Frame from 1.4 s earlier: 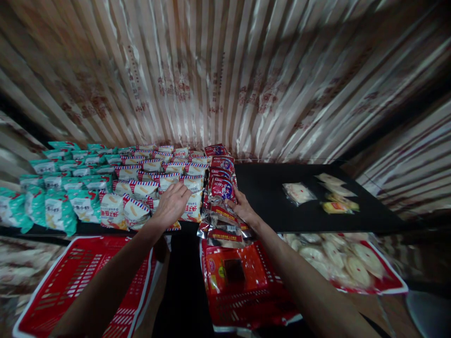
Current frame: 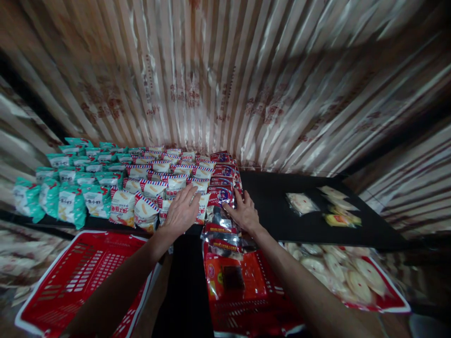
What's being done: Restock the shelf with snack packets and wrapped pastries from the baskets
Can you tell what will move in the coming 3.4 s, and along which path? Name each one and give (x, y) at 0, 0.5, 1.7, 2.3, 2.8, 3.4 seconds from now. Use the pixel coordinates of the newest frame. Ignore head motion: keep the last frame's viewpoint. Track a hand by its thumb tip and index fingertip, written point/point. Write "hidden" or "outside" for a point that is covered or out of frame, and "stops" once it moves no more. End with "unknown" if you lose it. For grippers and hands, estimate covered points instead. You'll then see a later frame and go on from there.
left hand: (197, 203)/(202, 197) (173, 251)/(178, 240) (145, 233)/(145, 221) (150, 224)/(150, 215) (150, 223)/(151, 213) (149, 227)/(148, 217)
right hand: (224, 203)/(235, 190) (238, 206)/(247, 195) (164, 243)/(156, 225) (164, 236)/(158, 219) (162, 236)/(158, 218) (161, 240)/(156, 222)

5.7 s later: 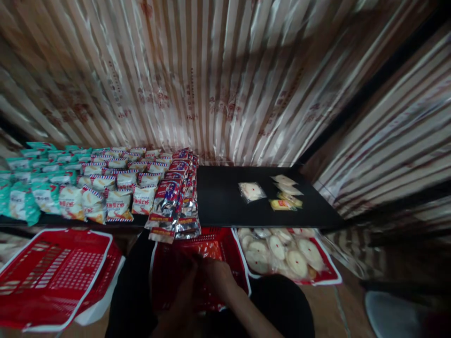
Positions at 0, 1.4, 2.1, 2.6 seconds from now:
orange snack packet: (206, 255) (226, 190) (213, 171) (213, 168)
right hand: (204, 273)/(198, 272) (238, 189)/(239, 183) (223, 171)/(222, 170) (224, 178)/(224, 172)

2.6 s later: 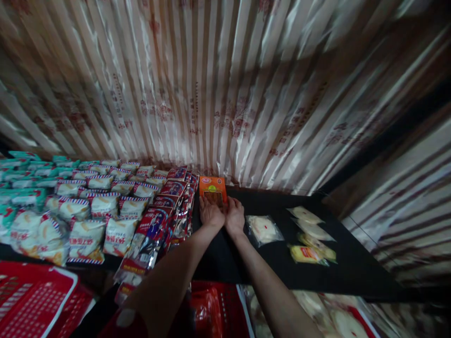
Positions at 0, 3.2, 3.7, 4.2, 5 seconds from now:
orange snack packet: (204, 310) (221, 233) (216, 209) (215, 205) (213, 205)
left hand: (223, 209)/(215, 203) (214, 236)/(212, 228) (213, 206)/(209, 207) unknown
right hand: (226, 208)/(227, 200) (234, 229)/(237, 218) (224, 205)/(223, 203) (222, 200)/(221, 199) (223, 201)/(222, 200)

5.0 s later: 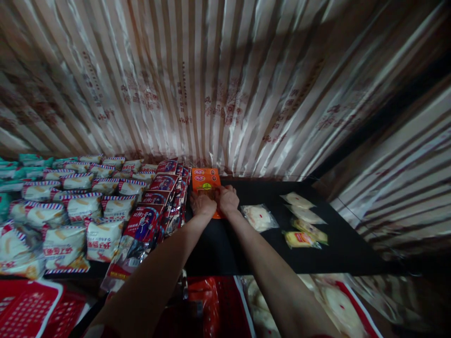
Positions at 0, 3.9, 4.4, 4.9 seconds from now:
orange snack packet: (208, 195) (205, 184) stops
orange snack packet: (201, 309) (220, 225) (214, 207) (212, 202)
left hand: (211, 201)/(204, 197) (210, 226)/(210, 222) (207, 200)/(203, 203) (205, 202)/(205, 202)
right hand: (218, 191)/(217, 189) (231, 219)/(228, 212) (223, 201)/(221, 198) (221, 197)/(219, 194)

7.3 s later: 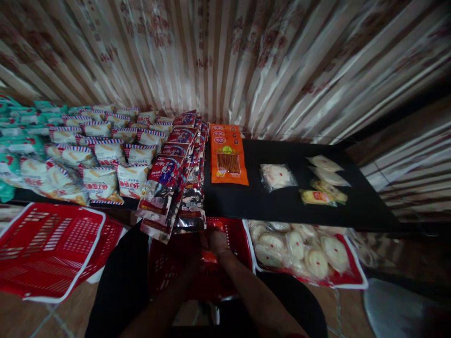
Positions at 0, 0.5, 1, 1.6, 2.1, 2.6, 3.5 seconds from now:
orange snack packet: (212, 244) (210, 261) (242, 301) (251, 217) (235, 174) (232, 169) (233, 170)
right hand: (209, 240)/(207, 241) (216, 266)/(213, 254) (259, 285)/(252, 257) (266, 209)/(258, 200) (246, 169)/(242, 164) stops

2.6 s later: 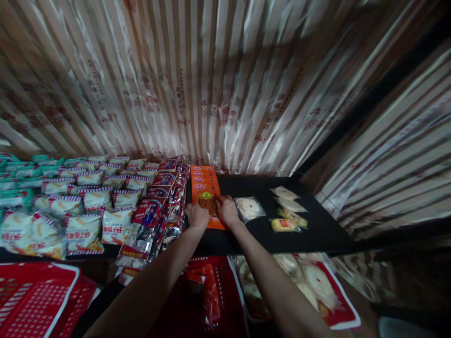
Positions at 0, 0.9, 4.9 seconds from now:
orange snack packet: (208, 206) (208, 206) (207, 191)
orange snack packet: (199, 288) (199, 288) (215, 229)
right hand: (218, 201)/(215, 197) (218, 202)/(216, 198) (231, 226)/(229, 220)

